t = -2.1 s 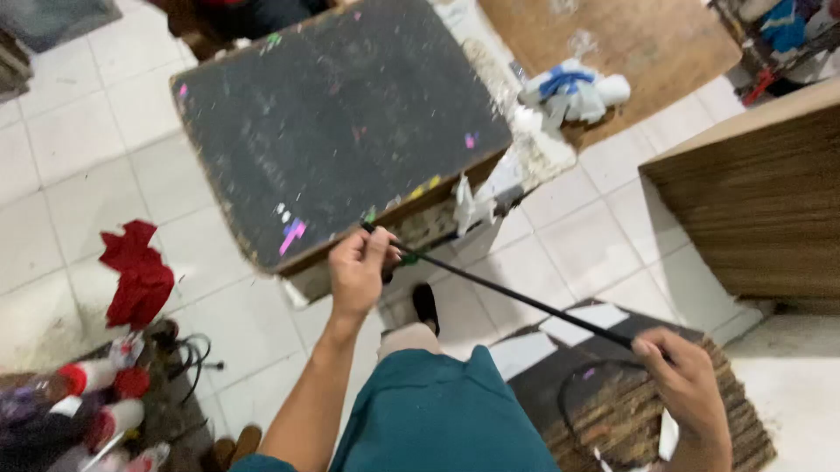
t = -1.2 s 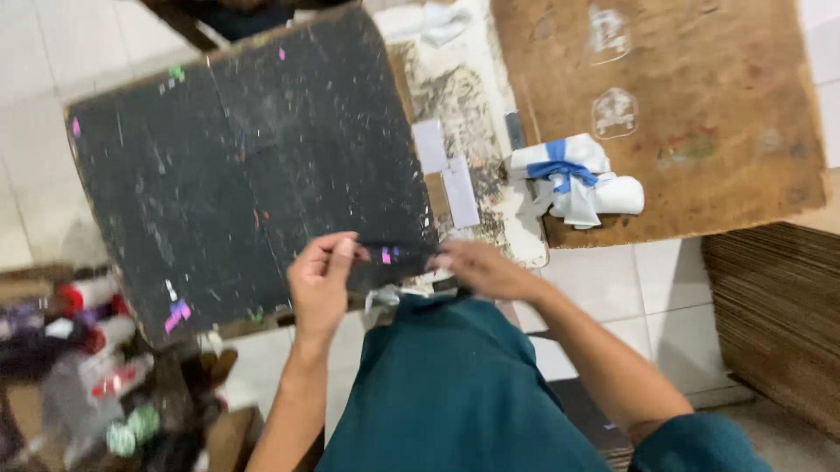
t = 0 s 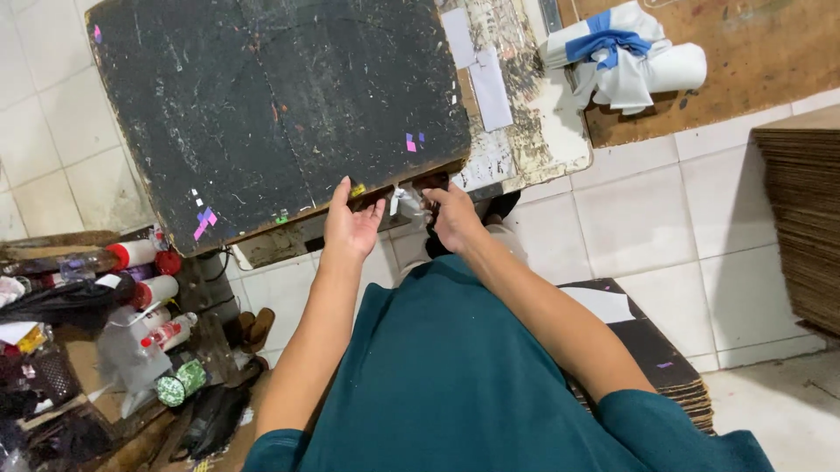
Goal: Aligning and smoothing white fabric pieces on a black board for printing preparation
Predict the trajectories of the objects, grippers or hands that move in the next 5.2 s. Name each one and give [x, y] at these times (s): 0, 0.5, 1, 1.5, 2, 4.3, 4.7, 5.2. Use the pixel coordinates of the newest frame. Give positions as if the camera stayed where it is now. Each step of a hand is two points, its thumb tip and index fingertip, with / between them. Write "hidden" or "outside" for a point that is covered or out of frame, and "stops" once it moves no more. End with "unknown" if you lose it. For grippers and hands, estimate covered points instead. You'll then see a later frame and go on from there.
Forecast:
stack of black boards: [278, 94] [280, 94] [280, 91] [282, 93] [281, 91] [251, 105] [250, 113] [250, 113]
black strap: [434, 216] [433, 220] [432, 217] [433, 211] [435, 207] outside outside [515, 4]
small white fabric piece: [409, 203] [409, 202] [410, 202] [410, 201] [410, 200] outside [402, 64] [458, 66]
long white fabric strip: hidden hidden hidden hidden hidden outside [312, 14] outside
left hand: [347, 176]/[353, 194] [348, 177]/[353, 195] [350, 176]/[355, 197] [350, 172]/[356, 196] [350, 171]/[357, 195] [284, 199]/[324, 219] [344, 201]/[345, 188] [441, 67]/[438, 57]
right hand: [424, 192]/[439, 181] [425, 201]/[427, 178] [428, 198]/[437, 178] [428, 193]/[446, 182] [430, 188]/[441, 186] outside [384, 41]/[371, 32] [480, 29]/[477, 36]

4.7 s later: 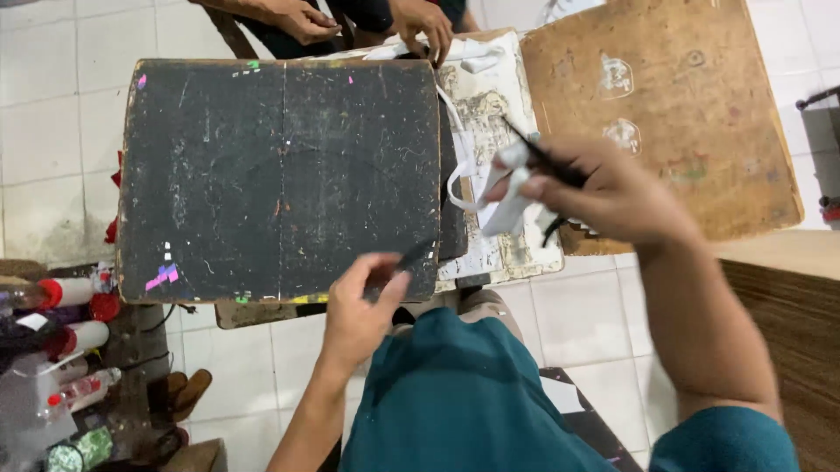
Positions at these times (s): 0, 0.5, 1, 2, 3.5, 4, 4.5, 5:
black strap: [551, 167] [560, 160] [584, 152] [574, 225] [569, 259] [568, 272] [573, 246] [584, 253]
small white fabric piece: [509, 197] [516, 186] [552, 180] [568, 240] [567, 275] [574, 286] [569, 266] [567, 274]
long white fabric strip: [461, 157] [516, 85] [556, 79] [532, 86] [541, 104] [553, 96] [549, 97] [560, 96]
left hand: [405, 278]/[402, 266] [508, 191]/[504, 183] [543, 175]/[546, 173] [564, 240]/[565, 229] [567, 273]/[555, 275] [578, 275]/[560, 282] [567, 261]/[555, 268] [558, 262]/[557, 265]
right hand: [516, 187]/[495, 174] [535, 170]/[530, 173] [564, 169]/[562, 164] [574, 238]/[569, 230] [568, 271]/[567, 265] [577, 277]/[584, 281] [586, 255]/[581, 249] [598, 249]/[590, 252]

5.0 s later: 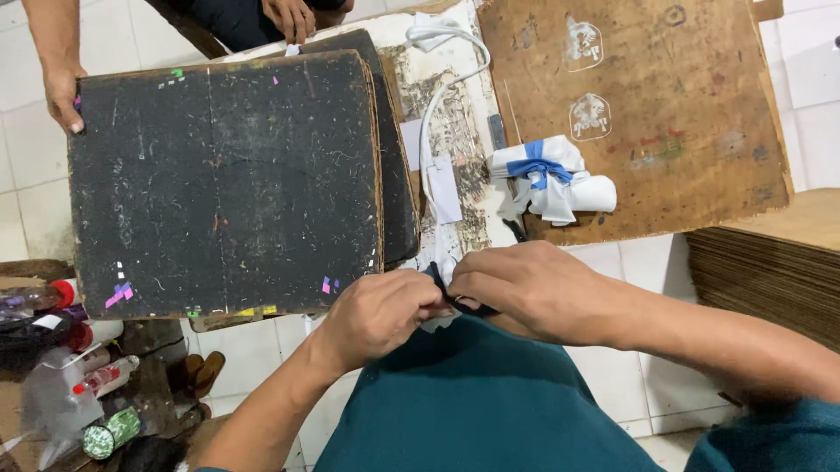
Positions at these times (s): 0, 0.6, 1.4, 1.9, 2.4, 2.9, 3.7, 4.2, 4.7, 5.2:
black strap: [453, 299] [458, 309] [464, 297] [483, 262] [473, 242] [481, 227] [473, 107] [396, 63] [336, 28] outside
small white fabric piece: [440, 319] [442, 330] [447, 324] [452, 278] [438, 257] [428, 261] [233, 376] [184, 382] outside outside
long white fabric strip: [427, 121] [427, 118] [429, 117] [427, 117] [427, 115] [421, 114] [417, 153] [273, 207] [115, 266] outside
left hand: [436, 304]/[440, 304] [443, 307]/[442, 315] [453, 302]/[444, 302] [453, 284]/[451, 274] [417, 250]/[418, 245] [407, 239]/[417, 235] [215, 370]/[220, 345] [198, 414]/[159, 302] outside outside
right hand: [465, 296]/[462, 296] [461, 315]/[470, 303] [466, 303]/[467, 294] [472, 263]/[462, 252] [461, 255]/[464, 244] [483, 196]/[429, 186] [467, 139]/[450, 116] unknown

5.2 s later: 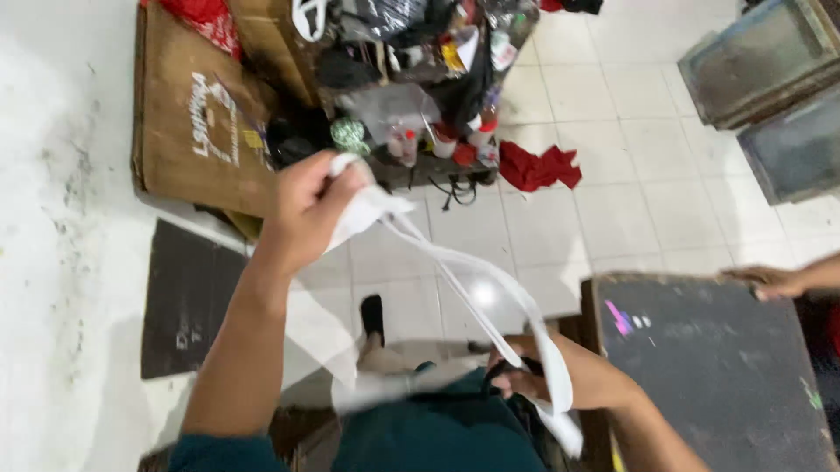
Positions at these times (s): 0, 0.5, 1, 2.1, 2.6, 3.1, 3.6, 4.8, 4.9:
black strap: [512, 370] outside hidden outside outside outside outside outside outside
small white fabric piece: [357, 210] [195, 212] [313, 187] outside outside outside outside outside outside
long white fabric strip: [499, 282] [374, 7] outside hidden hidden hidden hidden hidden hidden
left hand: [360, 178]/[362, 197] [187, 176]/[201, 182] [318, 181]/[325, 176] outside outside outside outside outside outside
right hand: [494, 383]/[494, 380] outside unknown

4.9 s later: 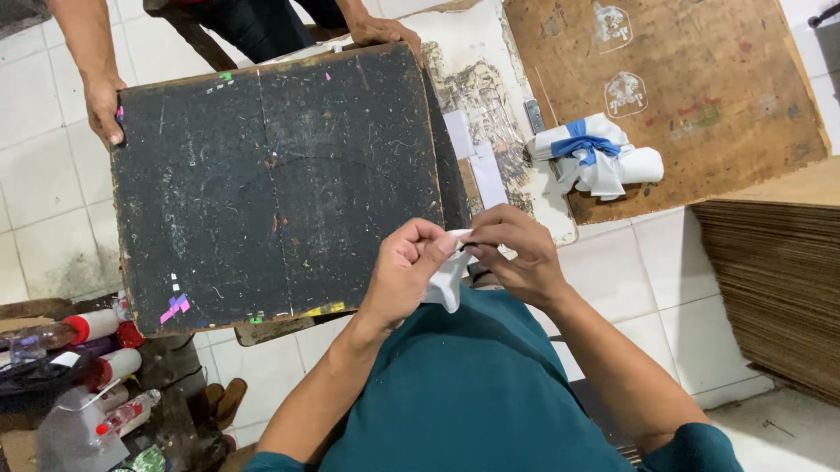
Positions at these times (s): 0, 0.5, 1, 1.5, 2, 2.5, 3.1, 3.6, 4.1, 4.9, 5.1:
black strap: [470, 248] [480, 231] [474, 228] [474, 232] [469, 236] [479, 232] [491, 237] [488, 221] [569, 216] [599, 234] [596, 217]
small white fabric piece: [446, 273] [461, 272] [464, 271] [462, 259] [459, 259] [463, 267] [456, 269] [452, 268] [430, 306] [447, 354] [452, 344]
left hand: [451, 239]/[456, 248] [462, 241]/[471, 231] [471, 231]/[462, 235] [471, 237]/[471, 231] [460, 236]/[458, 229] [463, 242]/[465, 238] [455, 232]/[448, 247] [483, 239]/[487, 220] [443, 270]/[434, 287] [458, 336]/[439, 355] [463, 308]/[448, 332]
right hand: [468, 243]/[464, 240] [502, 232]/[494, 234] [496, 218]/[492, 224] [482, 225]/[473, 230] [479, 241]/[472, 245] [489, 232]/[485, 238] [505, 237]/[503, 240] [492, 214]/[489, 214] [699, 108]/[701, 119] [808, 68]/[805, 72] [742, 89]/[748, 80]

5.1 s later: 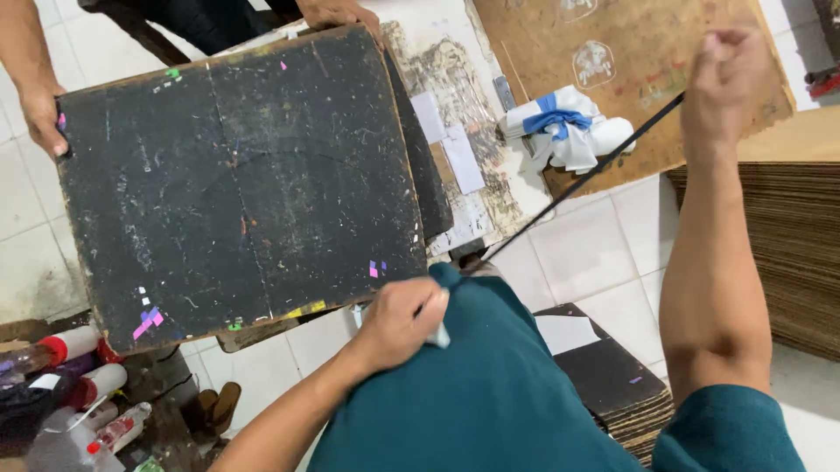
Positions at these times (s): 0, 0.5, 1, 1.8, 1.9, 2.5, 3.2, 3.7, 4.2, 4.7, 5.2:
stack of black boards: [241, 184] [241, 184] [234, 183] [238, 189] [233, 186] [213, 159] [216, 182] [225, 196] [210, 187] [241, 170] [256, 185]
black strap: [571, 189] [468, 237] [593, 140] [484, 25] outside [369, 155] hidden hidden hidden hidden hidden
small white fabric piece: [437, 332] [484, 280] [627, 223] [547, 128] [604, 78] [451, 234] [412, 269] stops
left hand: [444, 294]/[431, 321] [484, 275]/[484, 266] [306, 306]/[333, 301] [276, 292]/[319, 266] [262, 298]/[309, 272] [236, 313]/[286, 278] [291, 278]/[338, 266] [184, 332]/[236, 308] [196, 296]/[235, 296] [229, 297]/[274, 302] [270, 289]/[305, 283]
right hand: [708, 44]/[714, 35] [492, 219]/[487, 229] [648, 186]/[607, 157] [494, 58]/[467, 11] [477, 41]/outside [391, 239]/[371, 218] [436, 203]/[424, 196] [370, 192]/[388, 177] [390, 163]/[403, 174] [443, 144]/[448, 156] [434, 160]/[449, 181]

